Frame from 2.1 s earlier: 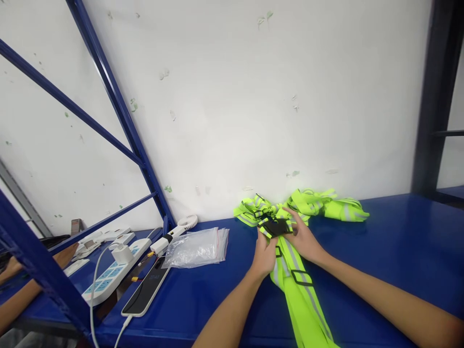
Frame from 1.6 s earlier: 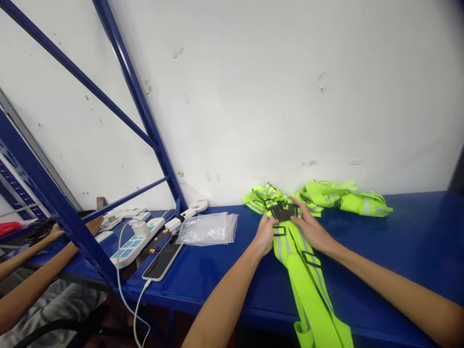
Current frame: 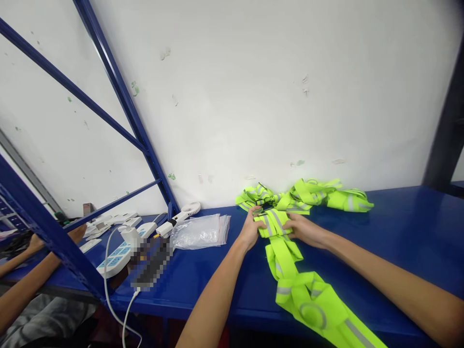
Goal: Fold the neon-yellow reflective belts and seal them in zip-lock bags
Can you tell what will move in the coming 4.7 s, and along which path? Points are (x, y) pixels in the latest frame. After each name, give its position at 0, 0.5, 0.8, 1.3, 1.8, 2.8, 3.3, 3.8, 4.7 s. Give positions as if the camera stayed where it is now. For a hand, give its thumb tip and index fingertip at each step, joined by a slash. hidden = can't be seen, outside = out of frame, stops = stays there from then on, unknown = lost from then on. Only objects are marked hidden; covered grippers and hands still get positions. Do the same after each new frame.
neon-yellow reflective belt: (284, 259) (274, 243) (282, 239) (282, 236) (285, 224) (273, 218) (277, 225) (274, 226) (273, 227)
left hand: (265, 228)/(259, 209) (257, 212)/(256, 205) (260, 209)/(272, 208) (276, 227)/(271, 213) (283, 231)/(276, 210) (274, 220)/(268, 204) (283, 232)/(274, 209) (281, 229)/(274, 220) (262, 212)/(264, 207)
right hand: (281, 226)/(273, 209) (279, 219)/(280, 206) (288, 221)/(281, 212) (278, 227)/(273, 215) (283, 210)/(285, 197) (284, 227)/(274, 216) (287, 231)/(275, 215) (276, 239)/(269, 207) (269, 231)/(269, 217)

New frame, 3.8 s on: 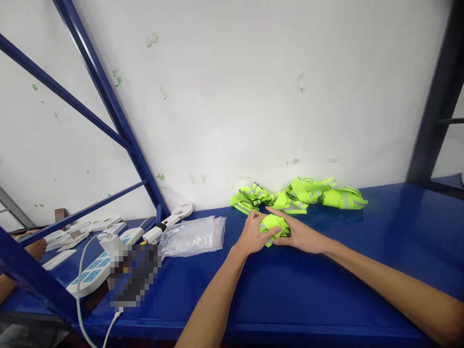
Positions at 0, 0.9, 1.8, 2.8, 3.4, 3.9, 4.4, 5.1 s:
neon-yellow reflective belt: (273, 227) (272, 229) (271, 225) (281, 220) (281, 217) stops
clear zip-lock bag: hidden hidden (195, 237) (235, 210) (245, 207) (247, 215) (244, 220) (244, 224)
left hand: (281, 230)/(273, 221) (260, 213)/(262, 208) (215, 222)/(216, 220) (279, 227)/(270, 203) (265, 230)/(261, 236) (269, 231)/(267, 238) (268, 235)/(265, 237) (276, 232)/(274, 235)
right hand: (276, 241)/(268, 208) (269, 233)/(267, 218) (273, 225)/(274, 208) (278, 214)/(283, 205) (283, 208)/(285, 200) (283, 210)/(286, 202) (278, 214)/(280, 209) (278, 215)/(283, 208)

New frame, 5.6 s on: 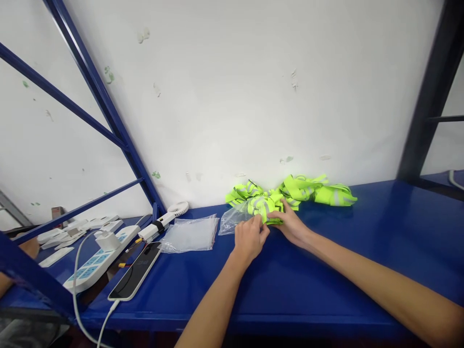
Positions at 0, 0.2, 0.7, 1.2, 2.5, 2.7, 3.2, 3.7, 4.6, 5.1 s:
neon-yellow reflective belt: (265, 209) (259, 209) (261, 220) (268, 223) (265, 215) (264, 220) (259, 224) (252, 219) (255, 230) (245, 231)
clear zip-lock bag: (235, 219) (228, 216) (247, 229) (246, 226) (247, 212) (247, 215) (246, 218) (248, 217) (258, 228) (255, 230)
left hand: (262, 226)/(260, 227) (254, 221)/(253, 229) (248, 219)/(243, 227) (255, 226)/(250, 233) (256, 222)/(253, 230) (257, 227)/(252, 235) (253, 234)/(249, 240) (257, 230)/(254, 237) (252, 214)/(255, 221) (262, 221)/(259, 221)
right hand: (268, 215)/(273, 201) (262, 222)/(266, 206) (268, 231)/(273, 220) (270, 231)/(259, 214) (269, 222)/(267, 212) (271, 225)/(266, 221) (266, 229)/(263, 225) (265, 226)/(258, 220) (274, 221)/(260, 217) (269, 233)/(261, 232)

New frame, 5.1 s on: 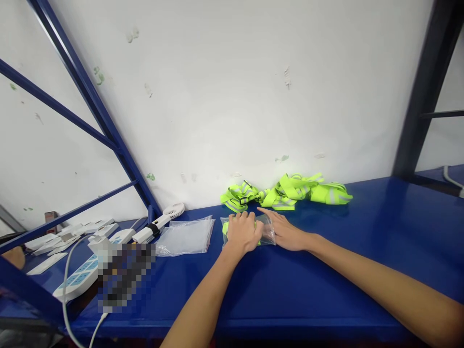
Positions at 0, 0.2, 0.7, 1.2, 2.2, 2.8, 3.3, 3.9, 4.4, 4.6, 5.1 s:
neon-yellow reflective belt: (241, 231) (238, 235) (241, 242) (239, 246) (239, 238) stops
clear zip-lock bag: (251, 230) (249, 234) (244, 238) (243, 240) (247, 231) (245, 232) (247, 232) stops
left hand: (258, 221)/(255, 221) (260, 223)/(252, 224) (252, 213)/(249, 224) (243, 210)/(242, 219) (255, 203)/(252, 205) (254, 203)/(253, 206) (254, 203)/(254, 206) (255, 203)/(254, 205) (256, 204)/(255, 206) (256, 205)/(256, 207) (258, 206)/(260, 209)
right hand: (265, 233)/(257, 232) (265, 229)/(259, 229) (260, 231)/(263, 240) (262, 228)/(267, 231) (261, 214)/(266, 224) (261, 221)/(265, 227) (260, 222)/(265, 225) (260, 221)/(266, 224) (260, 218)/(262, 220) (259, 215)/(261, 219) (258, 210)/(259, 214)

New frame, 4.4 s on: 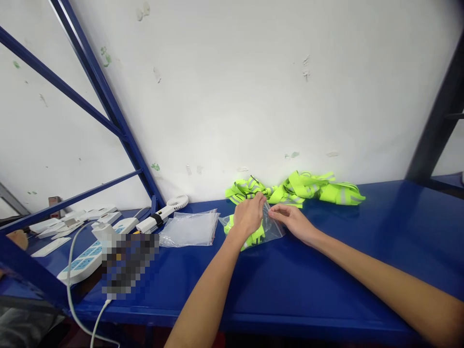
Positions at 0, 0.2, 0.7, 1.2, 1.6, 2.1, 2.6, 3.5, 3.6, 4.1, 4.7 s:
neon-yellow reflective belt: (249, 233) (249, 233) (250, 233) (250, 232) (249, 231) (248, 232) (248, 230) (205, 192) (203, 203) stops
clear zip-lock bag: (255, 227) (256, 227) (258, 228) (257, 226) (254, 224) (253, 227) (252, 224) (210, 191) (206, 202) stops
neon-yellow reflective belt: (246, 189) (246, 189) (246, 189) (246, 189) (246, 189) (246, 189) (246, 189) (246, 189) (246, 189) (242, 193) (271, 185)
left hand: (264, 199)/(262, 202) (265, 200)/(263, 203) (267, 202)/(268, 205) (259, 199)/(261, 203) (250, 196)/(253, 201) (263, 208)/(257, 198) (254, 201)/(255, 187) (208, 196)/(211, 192) (216, 206)/(218, 204) (231, 209)/(236, 205) (237, 213)/(240, 210)
right hand: (269, 213)/(270, 216) (267, 211)/(268, 215) (267, 206)/(267, 210) (270, 220)/(273, 225) (274, 224)/(280, 232) (274, 222)/(281, 232) (271, 222)/(270, 229) (221, 192)/(220, 200) (222, 206)/(222, 208) (248, 196)/(246, 185) (277, 145)/(279, 144)

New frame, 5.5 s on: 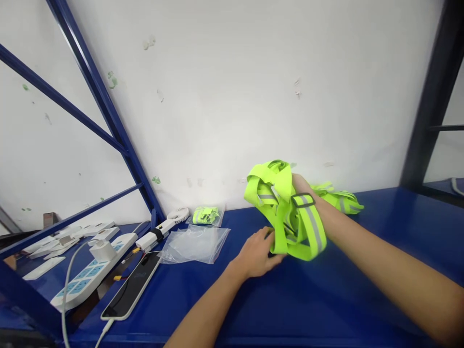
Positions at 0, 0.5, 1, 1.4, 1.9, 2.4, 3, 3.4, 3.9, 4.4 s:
neon-yellow reflective belt: (285, 210) (275, 233) (270, 236) (272, 222) (271, 228) (269, 234) (269, 241) (278, 245) (278, 254) (274, 235)
left hand: (288, 259)/(287, 240) (256, 217)/(250, 214) (254, 226)/(253, 215) (266, 236)/(253, 209) (260, 233)/(261, 224) (260, 226)/(257, 227) (254, 219)/(255, 215) (259, 224)/(266, 224) (255, 220)/(270, 225) (262, 219)/(258, 213)

